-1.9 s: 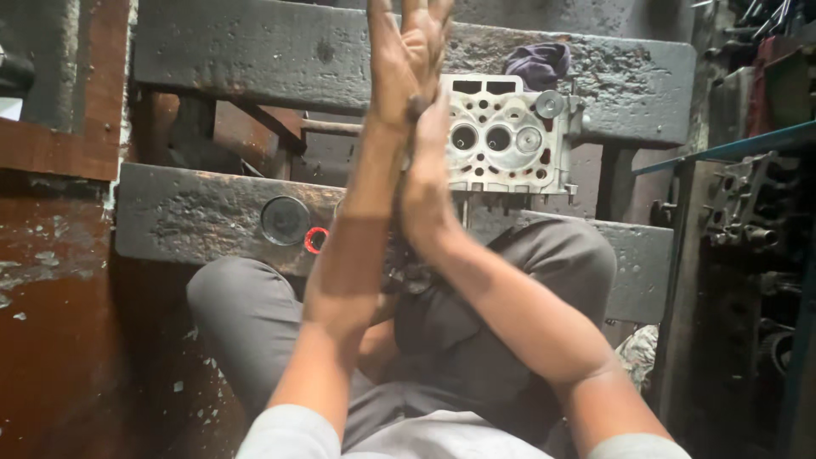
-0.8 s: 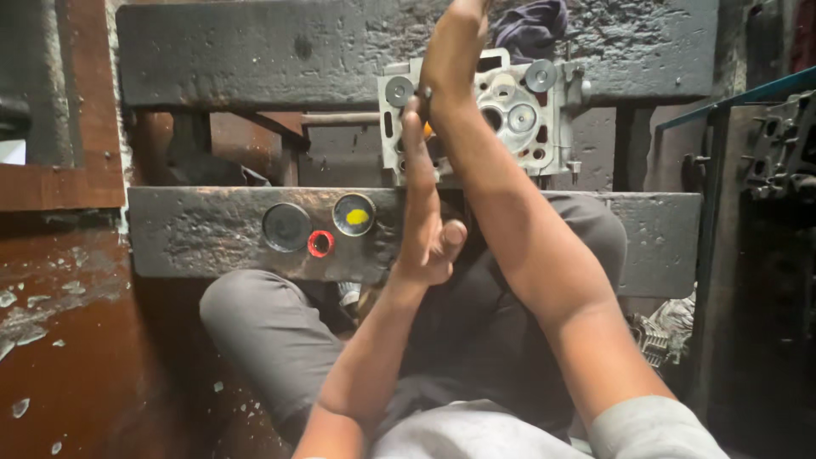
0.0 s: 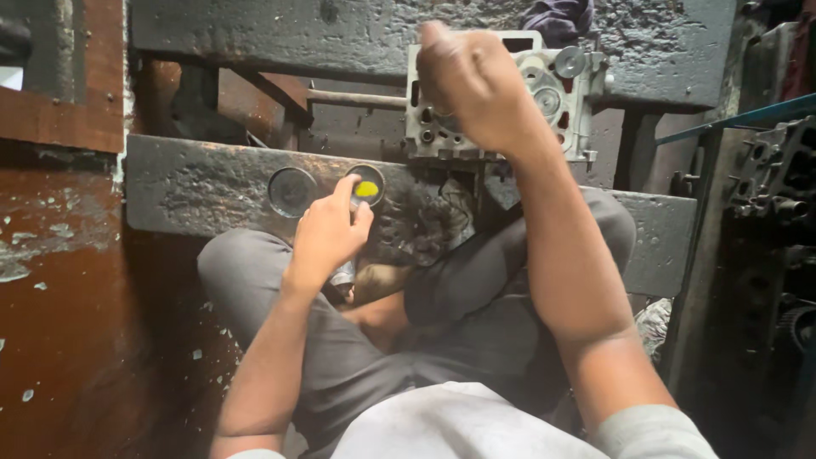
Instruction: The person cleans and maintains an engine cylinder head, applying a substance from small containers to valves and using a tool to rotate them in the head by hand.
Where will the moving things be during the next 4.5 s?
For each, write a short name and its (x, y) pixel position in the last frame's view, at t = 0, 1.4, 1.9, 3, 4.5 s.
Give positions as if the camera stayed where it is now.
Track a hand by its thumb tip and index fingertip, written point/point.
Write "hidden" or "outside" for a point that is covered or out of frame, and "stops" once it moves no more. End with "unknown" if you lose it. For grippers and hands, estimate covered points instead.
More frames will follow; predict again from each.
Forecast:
left hand: (363, 206)/(354, 177) (375, 222)/(372, 190) (376, 218)/(374, 190) (378, 214)/(374, 189) (407, 144)/(423, 93)
right hand: (454, 30)/(454, 81) (577, 11)/(535, 24) (516, 19)/(499, 42) (479, 41)/(480, 44) (431, 84)/(459, 70)

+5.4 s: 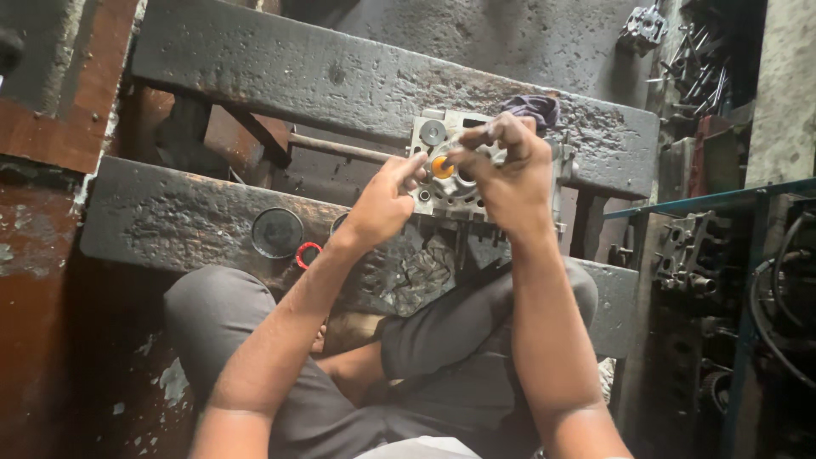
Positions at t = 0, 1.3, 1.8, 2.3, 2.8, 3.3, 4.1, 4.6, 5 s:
valve lapping stick with orange suction cup: (456, 156) (452, 157) (450, 169) (440, 177) (448, 172) (457, 167) (446, 158) (466, 151) (452, 167)
left hand: (406, 200)/(427, 155) (396, 250)/(391, 200) (434, 286)/(433, 272) (430, 270)/(425, 260) (432, 41)/outside (463, 135)/(463, 80) (429, 83)/(451, 11) (441, 102)/(462, 55) (429, 64)/(456, 22)
right hand: (452, 145)/(468, 135) (454, 148)/(471, 139) (477, 125)/(472, 150) (467, 106)/(461, 157) (478, 113)/(478, 71) (489, 125)/(489, 86) (465, 136)/(474, 99) (505, 122)/(501, 89) (477, 146)/(492, 107)

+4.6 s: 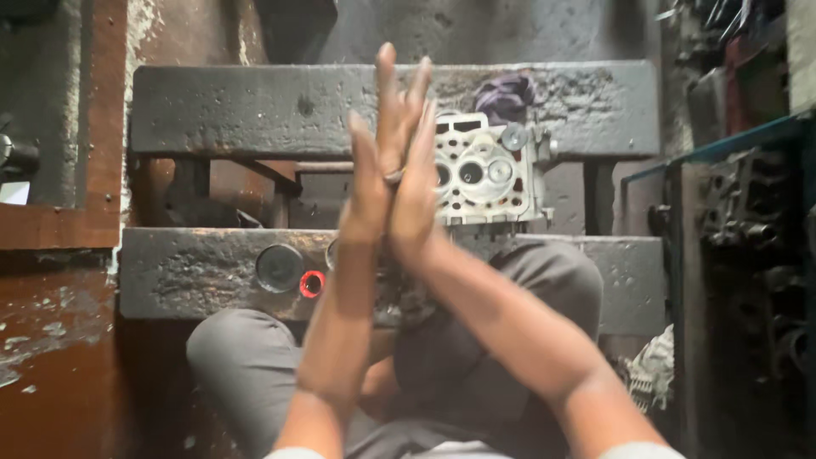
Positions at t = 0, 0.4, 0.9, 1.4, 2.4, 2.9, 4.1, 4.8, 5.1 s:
valve lapping stick with orange suction cup: (394, 176) (386, 194) (406, 178) (426, 163) (416, 162) (414, 173) (406, 167) (392, 180) (402, 164)
left hand: (352, 138)/(381, 76) (336, 102)/(371, 42) (250, 245)/(241, 204) (357, 213)/(335, 178) (374, 172)/(390, 103) (393, 271)/(354, 213) (362, 287)/(362, 264) (369, 238)/(376, 186) (382, 227)/(391, 176)
right hand: (435, 134)/(437, 94) (414, 163)/(431, 115) (392, 132)/(402, 178) (465, 86)/(424, 125) (424, 86)/(478, 36) (469, 68)/(438, 60) (451, 129)/(427, 139) (378, 174)/(392, 123) (384, 177)/(405, 135)

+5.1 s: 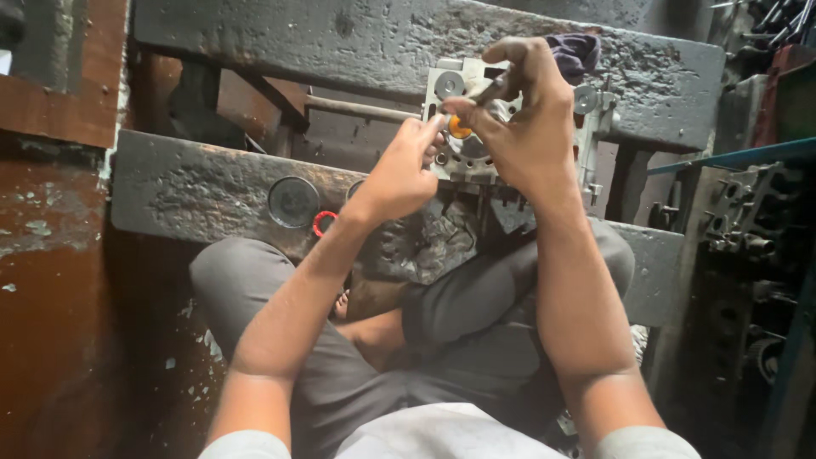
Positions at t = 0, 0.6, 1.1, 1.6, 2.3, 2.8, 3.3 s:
valve lapping stick with orange suction cup: (479, 103) (495, 105) (483, 111) (499, 102) (448, 141) (447, 163) (447, 159)
left hand: (426, 176)/(443, 123) (431, 180)/(441, 121) (433, 184)/(441, 122) (431, 184)/(446, 123) (442, 280)/(438, 250) (436, 262)/(440, 250) (441, 268)/(441, 258)
right hand: (458, 115)/(494, 69) (513, 76)/(533, 42) (484, 96)/(513, 87) (547, 62)/(549, 47) (449, 109)/(443, 91) (448, 148)/(449, 135) (479, 137)/(457, 145)

